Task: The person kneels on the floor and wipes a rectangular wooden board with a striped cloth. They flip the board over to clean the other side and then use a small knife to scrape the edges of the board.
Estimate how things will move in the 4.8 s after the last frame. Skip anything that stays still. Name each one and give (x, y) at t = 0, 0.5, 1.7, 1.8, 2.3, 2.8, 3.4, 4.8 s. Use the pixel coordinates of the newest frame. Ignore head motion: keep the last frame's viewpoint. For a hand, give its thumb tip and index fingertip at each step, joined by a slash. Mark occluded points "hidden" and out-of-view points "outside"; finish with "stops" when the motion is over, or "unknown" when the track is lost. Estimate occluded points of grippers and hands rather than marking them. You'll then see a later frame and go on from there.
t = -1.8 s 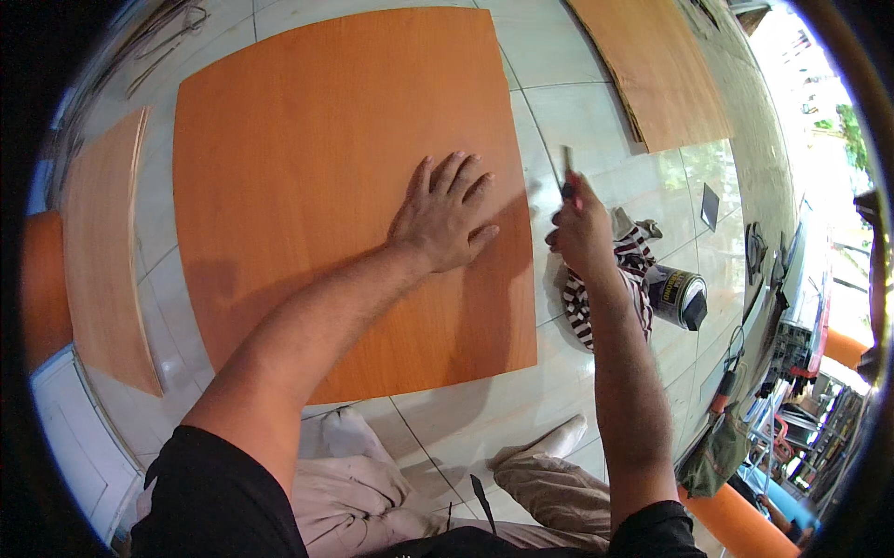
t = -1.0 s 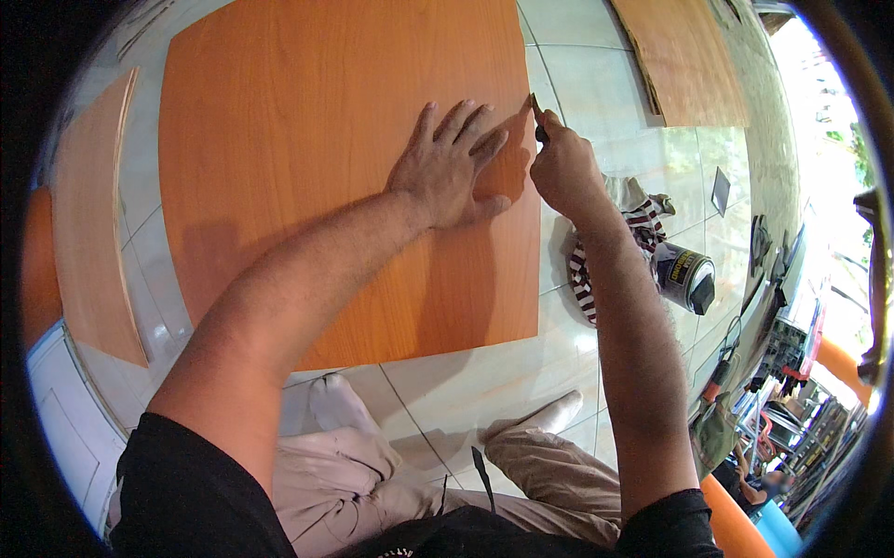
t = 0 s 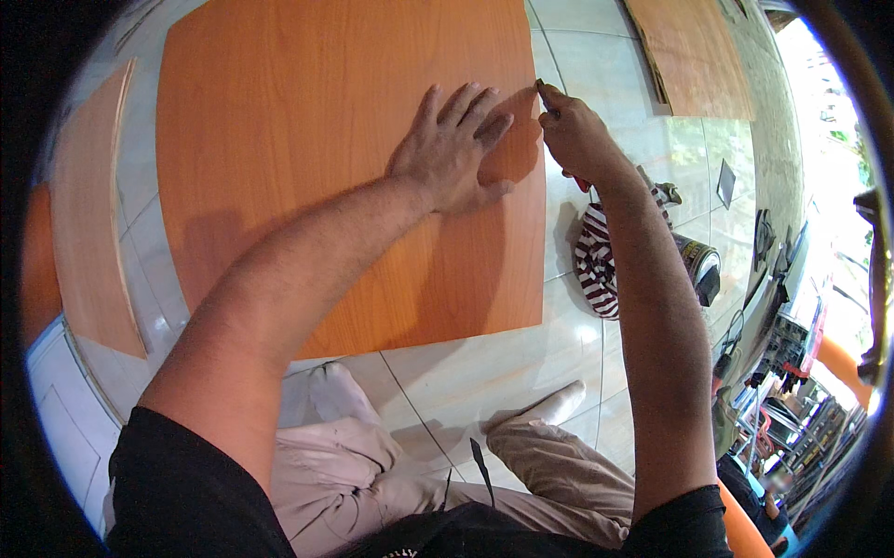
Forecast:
small utility knife with red and black handle: (545, 103) (542, 116) (546, 148) (546, 150) (545, 177) (545, 182) (542, 189) (542, 195)
left hand: (504, 181)/(501, 112) (507, 182)/(502, 109) (505, 194)/(513, 135) (503, 193)/(513, 135) (501, 189)/(510, 135) (507, 225)/(516, 165) (499, 227)/(516, 170) (501, 230)/(523, 175)
right hand: (545, 118)/(542, 92) (546, 145)/(551, 108) (544, 181)/(555, 140) (545, 186)/(555, 142) (546, 219)/(555, 174) (542, 222)/(552, 178) (534, 233)/(551, 189) (535, 234)/(548, 194)

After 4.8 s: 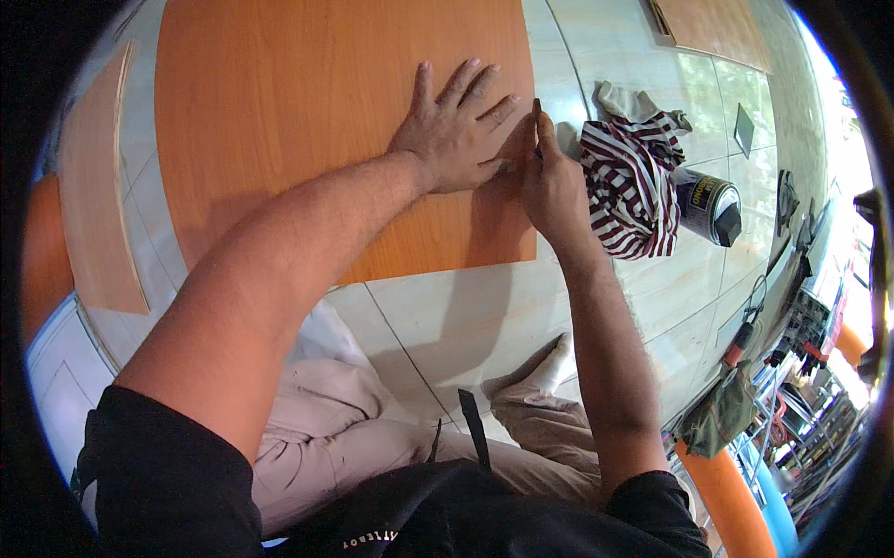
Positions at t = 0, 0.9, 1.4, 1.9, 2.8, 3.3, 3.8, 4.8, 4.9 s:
small utility knife with red and black handle: (536, 119) (536, 130) (535, 141) (535, 144) (533, 153) (538, 167) stops
right hand: (531, 159)/(544, 119) (533, 166)/(544, 128) (531, 177)/(541, 137) (530, 186)/(543, 144) (521, 202)/(539, 156) (527, 212)/(547, 167) (532, 217)/(546, 173) stops

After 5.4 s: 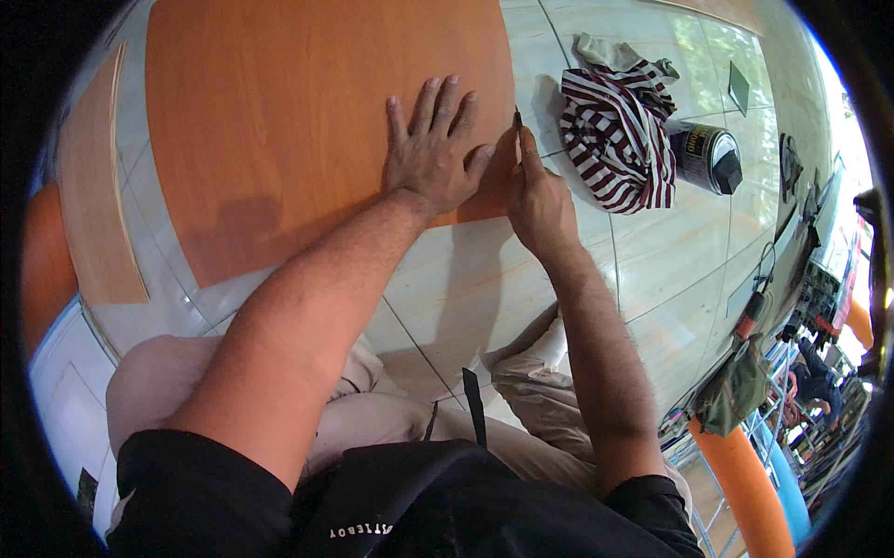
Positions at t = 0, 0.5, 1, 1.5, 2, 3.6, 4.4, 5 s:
small utility knife with red and black handle: (518, 127) (517, 135) (518, 137) (517, 139) (519, 140) (522, 159) (523, 170) (526, 182)
right hand: (516, 174)/(527, 130) (516, 188)/(528, 138) (516, 190)/(524, 137) (522, 195)/(528, 140) (523, 196)/(529, 143) (523, 207)/(532, 163) (523, 216)/(531, 173) (527, 227)/(538, 182)

